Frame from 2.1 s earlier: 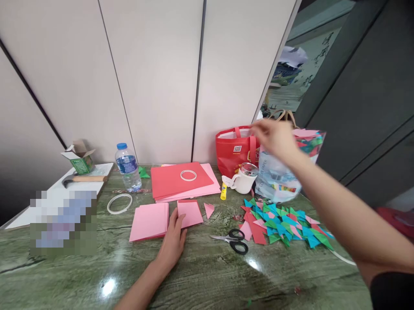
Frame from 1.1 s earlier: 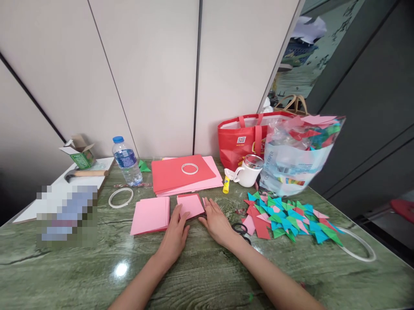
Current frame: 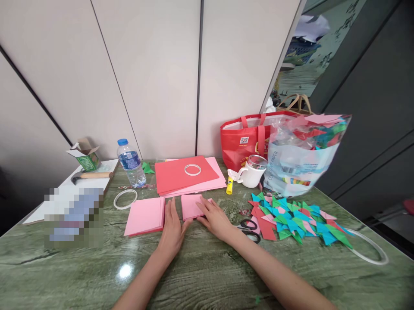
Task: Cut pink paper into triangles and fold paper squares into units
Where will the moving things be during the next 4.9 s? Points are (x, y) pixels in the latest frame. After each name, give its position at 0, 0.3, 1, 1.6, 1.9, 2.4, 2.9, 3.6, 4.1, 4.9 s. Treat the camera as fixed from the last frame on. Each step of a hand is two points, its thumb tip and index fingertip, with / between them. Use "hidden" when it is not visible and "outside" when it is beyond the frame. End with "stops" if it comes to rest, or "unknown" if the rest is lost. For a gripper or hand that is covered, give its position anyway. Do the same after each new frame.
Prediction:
pink paper square: (191, 206) (194, 205) (192, 207) (191, 209) (195, 205) (192, 221) (198, 224) (201, 224) stops
small stack of red paper squares: (192, 216) (195, 214) (192, 216) (195, 205) stops
folded pink paper triangle: (210, 201) (214, 200) (224, 200) stops
left hand: (189, 219)/(176, 199) (189, 222)/(189, 205) (186, 220)/(186, 206) (186, 217)/(180, 202) (189, 218)/(177, 200) (199, 227)/(189, 203) (195, 225)/(195, 216) stops
right hand: (199, 218)/(197, 203) (205, 212)/(206, 195) (201, 217)/(197, 214) (199, 216)/(201, 218) (207, 210)/(204, 211) (204, 227)/(201, 227) (204, 225)/(201, 219) (202, 227)/(201, 216) (203, 226)/(201, 217) (203, 226)/(204, 218)

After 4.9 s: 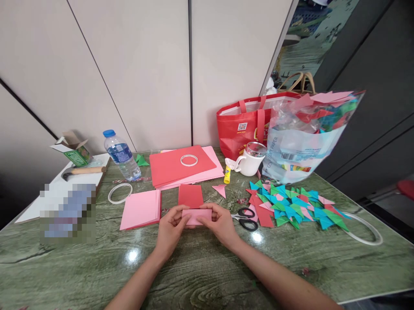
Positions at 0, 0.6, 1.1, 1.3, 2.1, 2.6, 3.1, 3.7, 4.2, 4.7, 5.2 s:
left hand: (192, 215)/(189, 209) (192, 216)/(189, 208) (192, 216)/(191, 210) (192, 216)/(191, 209) (194, 218)/(193, 207) (196, 220)/(196, 213) (195, 222)/(196, 211) (194, 221)/(195, 210) (194, 220)/(192, 208) (193, 218)/(190, 206) (194, 222)/(193, 210)

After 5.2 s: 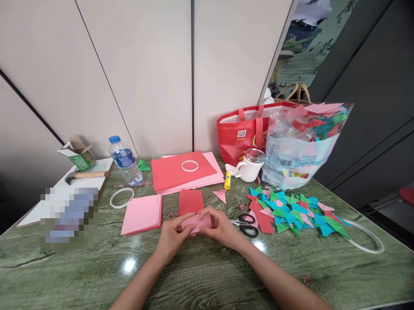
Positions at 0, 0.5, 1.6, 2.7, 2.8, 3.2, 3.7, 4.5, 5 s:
pink paper square: (197, 223) (196, 223) (197, 219) (195, 215) (193, 216) (192, 219) (190, 217) (192, 218) (193, 220)
left hand: (195, 226)/(194, 215) (196, 229)/(196, 214) (194, 229)/(193, 204) (193, 220)/(189, 205) (192, 219)/(188, 204) (195, 223)/(193, 205) (194, 222)/(190, 204) (194, 223)/(191, 203) (196, 224)/(192, 209)
right hand: (201, 230)/(199, 220) (199, 230)/(196, 223) (205, 223)/(199, 215) (204, 219)/(204, 219) (200, 227)/(200, 222) (198, 226)/(197, 212) (199, 223)/(198, 212) (204, 214)/(199, 210) (199, 224)/(198, 214)

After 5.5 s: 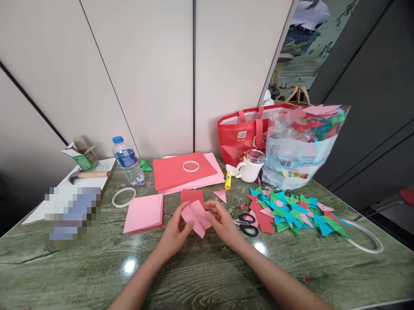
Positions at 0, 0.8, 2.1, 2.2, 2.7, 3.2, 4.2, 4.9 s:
left hand: (193, 220)/(191, 203) (192, 220)/(193, 210) (197, 223)/(194, 213) (197, 223)/(194, 213) (199, 226)/(196, 216) stops
right hand: (205, 214)/(203, 208) (199, 231)/(196, 223) (200, 223)/(201, 212) (200, 222)/(201, 214) (200, 221)/(199, 217) (201, 220)/(199, 218) stops

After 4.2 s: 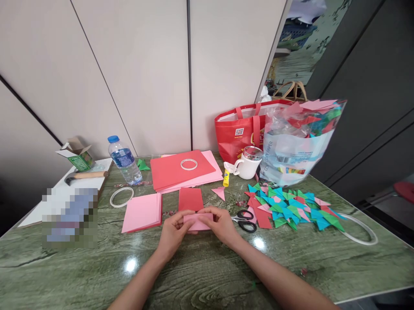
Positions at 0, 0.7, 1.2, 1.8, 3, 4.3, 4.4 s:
left hand: (196, 221)/(195, 214) (197, 222)/(196, 213) (197, 223)/(196, 214) (196, 223)/(199, 215) (192, 220)/(195, 215) (195, 222)/(194, 210) (197, 224)/(188, 200)
right hand: (199, 217)/(198, 216) (199, 217)/(196, 215) (199, 217)/(197, 216) (200, 218)/(200, 214) (198, 227)/(200, 209) (201, 221)/(195, 218) (201, 220)/(196, 217)

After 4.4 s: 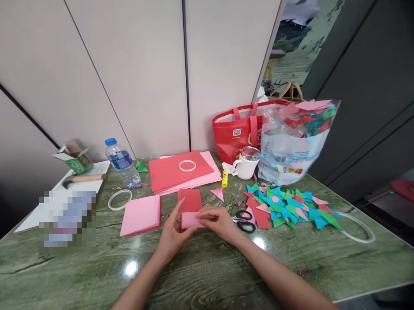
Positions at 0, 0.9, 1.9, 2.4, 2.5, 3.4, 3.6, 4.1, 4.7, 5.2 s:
pink paper square: (193, 220) (195, 218) (193, 213) (191, 216) (191, 217) (192, 217) (197, 210) (193, 212) (191, 211) (194, 211)
left hand: (196, 226)/(187, 201) (194, 226)/(182, 199) (189, 218)/(181, 200) (186, 215)/(183, 204) (187, 215)/(183, 204) (191, 221)/(182, 197) (191, 222)/(192, 207) (195, 230)/(198, 221) (192, 220)/(181, 198) (193, 221)/(179, 198)
right hand: (200, 222)/(195, 218) (203, 217)/(199, 213) (206, 218)/(201, 204) (200, 215)/(200, 213) (199, 220)/(199, 213) (201, 215)/(204, 207) (204, 210)/(207, 207) (202, 213)/(206, 208) (198, 223)/(200, 208) (196, 226)/(199, 208)

